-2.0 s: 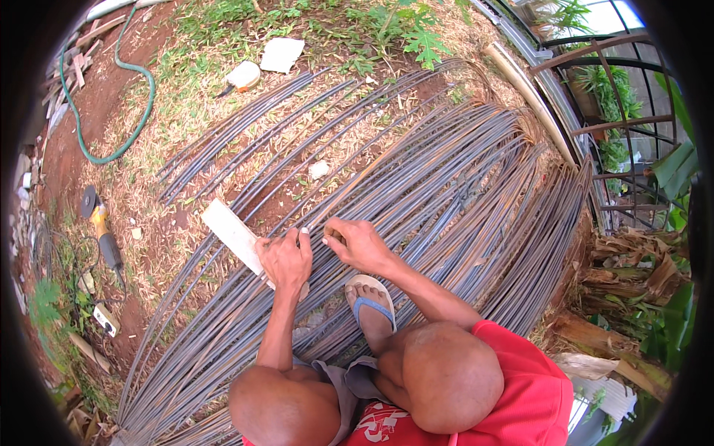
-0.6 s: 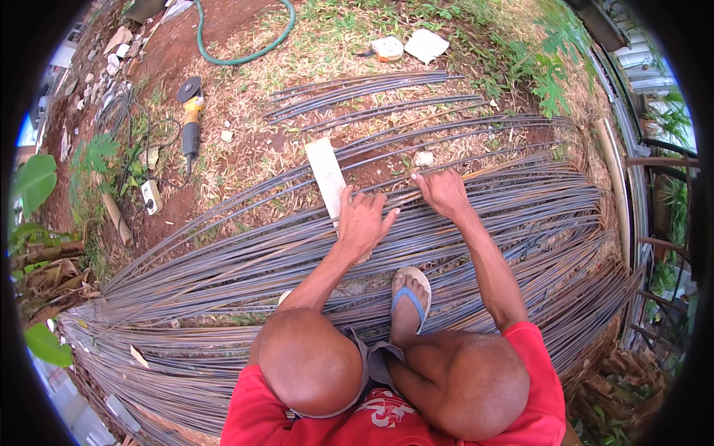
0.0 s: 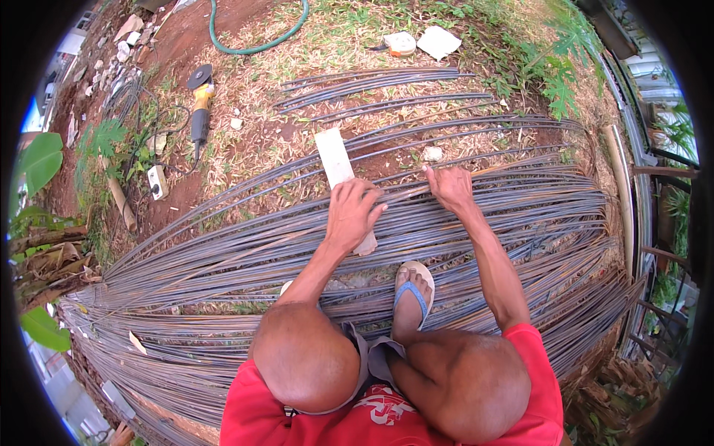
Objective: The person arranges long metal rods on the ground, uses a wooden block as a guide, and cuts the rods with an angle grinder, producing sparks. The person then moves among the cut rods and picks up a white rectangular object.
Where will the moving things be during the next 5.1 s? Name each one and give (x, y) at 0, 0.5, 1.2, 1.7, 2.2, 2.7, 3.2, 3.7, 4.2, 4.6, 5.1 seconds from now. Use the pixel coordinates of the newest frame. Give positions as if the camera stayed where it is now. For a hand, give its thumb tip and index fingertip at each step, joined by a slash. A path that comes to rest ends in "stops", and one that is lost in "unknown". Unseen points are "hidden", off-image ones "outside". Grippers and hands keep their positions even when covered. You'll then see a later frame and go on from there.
wooden block: (340, 176) (347, 191) (375, 186) stops
long grey metal rod: (379, 200) (361, 210) (379, 200) (382, 199) (383, 200) (382, 199) (378, 202) (375, 204) (376, 202) (374, 204) (390, 202)
long rusty metal rod: (378, 195) (360, 206) (378, 195) (381, 195) (382, 196) (381, 196) (377, 199) (374, 201) (375, 199) (373, 201) (389, 198)
left hand: (382, 210)/(375, 191) (343, 178)/(337, 178) (371, 172)/(369, 176) (372, 171)/(368, 175) (365, 212)/(347, 208) (366, 211)/(347, 207) (353, 216)/(332, 212) (348, 219)/(330, 217) (347, 217)/(330, 216) (352, 216)/(337, 214) (365, 215)/(353, 213)
right hand: (424, 168)/(440, 185) (426, 166)/(440, 184) (424, 164)/(438, 180) (422, 164)/(436, 179) (424, 164)/(437, 181) (425, 163)/(440, 180) (428, 164)/(441, 182) (427, 165)/(442, 183) (441, 157)/(445, 156) (404, 156)/(408, 150) (263, 139)/(269, 127)

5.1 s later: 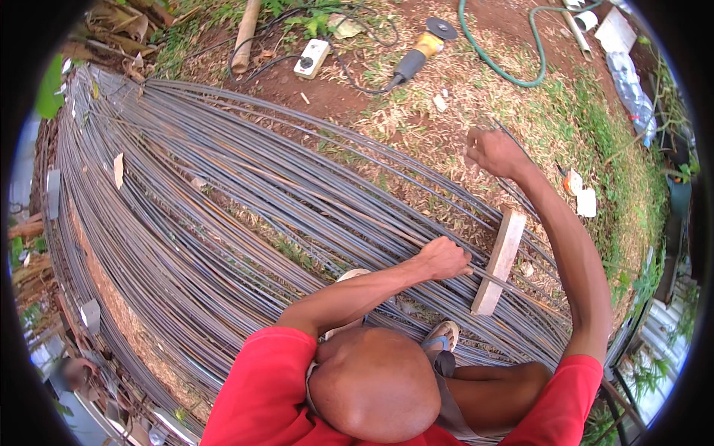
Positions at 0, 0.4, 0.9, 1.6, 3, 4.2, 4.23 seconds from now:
yellow angle grinder: (422, 51) (428, 53) (445, 58) hidden (558, 361) (536, 376) (536, 377)
long rusty metal rod: (481, 270) (475, 270) (486, 271) (482, 269) (494, 276) stops
left hand: (469, 273)/(455, 260) (474, 279)/(461, 269) (475, 275)/(463, 263) (465, 268)/(453, 252) (427, 295)/(435, 274) (474, 360)/(492, 349) (473, 359)/(492, 349)
right hand: (465, 150)/(472, 144) (412, 63)/(426, 78) (452, 81)/(451, 81) unknown

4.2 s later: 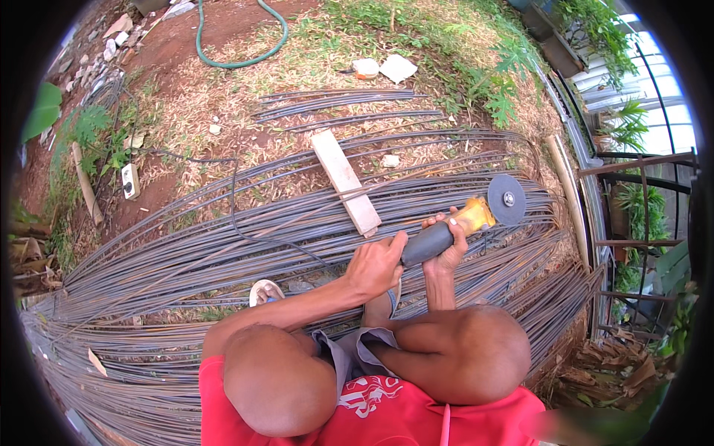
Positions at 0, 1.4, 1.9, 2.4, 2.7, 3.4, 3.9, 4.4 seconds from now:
yellow angle grinder: (463, 221) (456, 224) (439, 223) (429, 226) (426, 225) (416, 231) (413, 226) (411, 225)
long grey metal rod: (349, 197) (349, 197) (349, 197) (349, 197) (349, 197) (343, 211) stops
long rusty metal rod: (348, 193) (348, 193) (348, 193) (330, 181) (330, 181) (336, 183) stops
left hand: (395, 267)/(397, 243) (366, 259)/(357, 240) (301, 202)/(294, 189) (303, 195)/(296, 192) (309, 194)/(304, 190) (331, 220)/(321, 223) stops
right hand: (448, 219)/(449, 206) (435, 227)/(439, 222) (419, 235)/(421, 230) (411, 240)/(416, 233) (408, 244)/(418, 231) (404, 252)/(413, 228) (403, 247)/(413, 223) (402, 244)/(412, 220)

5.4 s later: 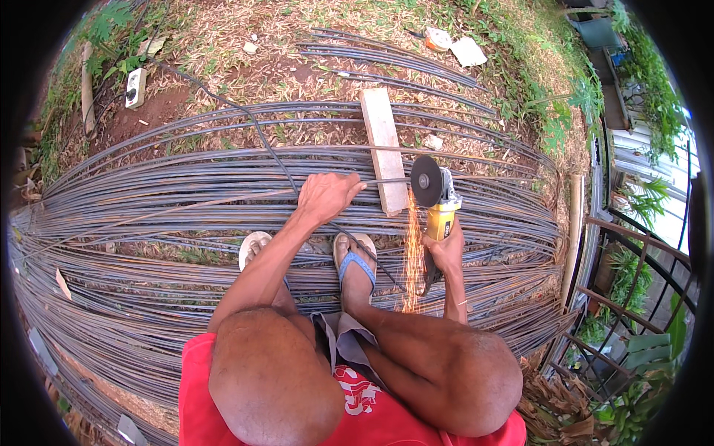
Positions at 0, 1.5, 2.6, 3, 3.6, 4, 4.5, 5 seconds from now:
left hand: (362, 187)/(350, 186) (362, 186)/(362, 182) (362, 184)/(355, 145) stops

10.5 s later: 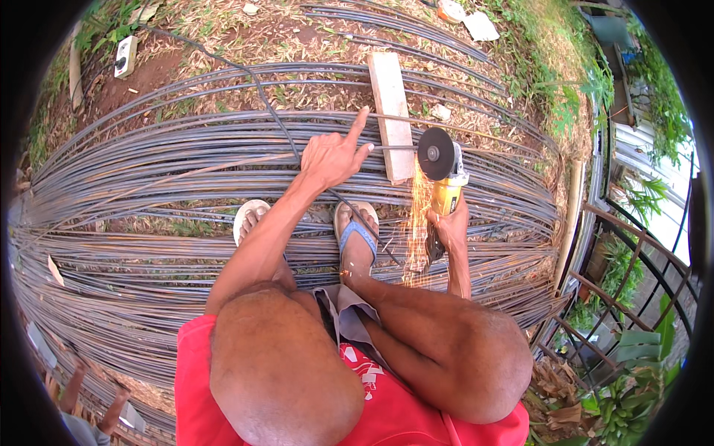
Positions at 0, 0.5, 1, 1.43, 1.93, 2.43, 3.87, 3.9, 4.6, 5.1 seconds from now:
yellow angle grinder: (446, 193) (453, 189) (453, 188) (448, 195) (449, 186) (450, 190) (448, 198) (447, 196) (456, 166) (455, 166)
left hand: (372, 148)/(367, 108) (375, 148)/(370, 107) (374, 148)/(370, 108) (372, 148)/(366, 107) (371, 147)/(367, 108) (374, 147)/(369, 106) (371, 153)/(367, 111) (371, 152)/(366, 111) (367, 118)/(357, 115) (368, 119)/(355, 120)
right hand: (431, 212)/(446, 190) (433, 202)/(448, 182) (434, 206)/(449, 184) (432, 212)/(447, 190) (430, 202)/(446, 179) (431, 208)/(447, 186) (430, 214)/(444, 193) (430, 213)/(443, 192) (438, 183)/(455, 164) (438, 182)/(454, 164)

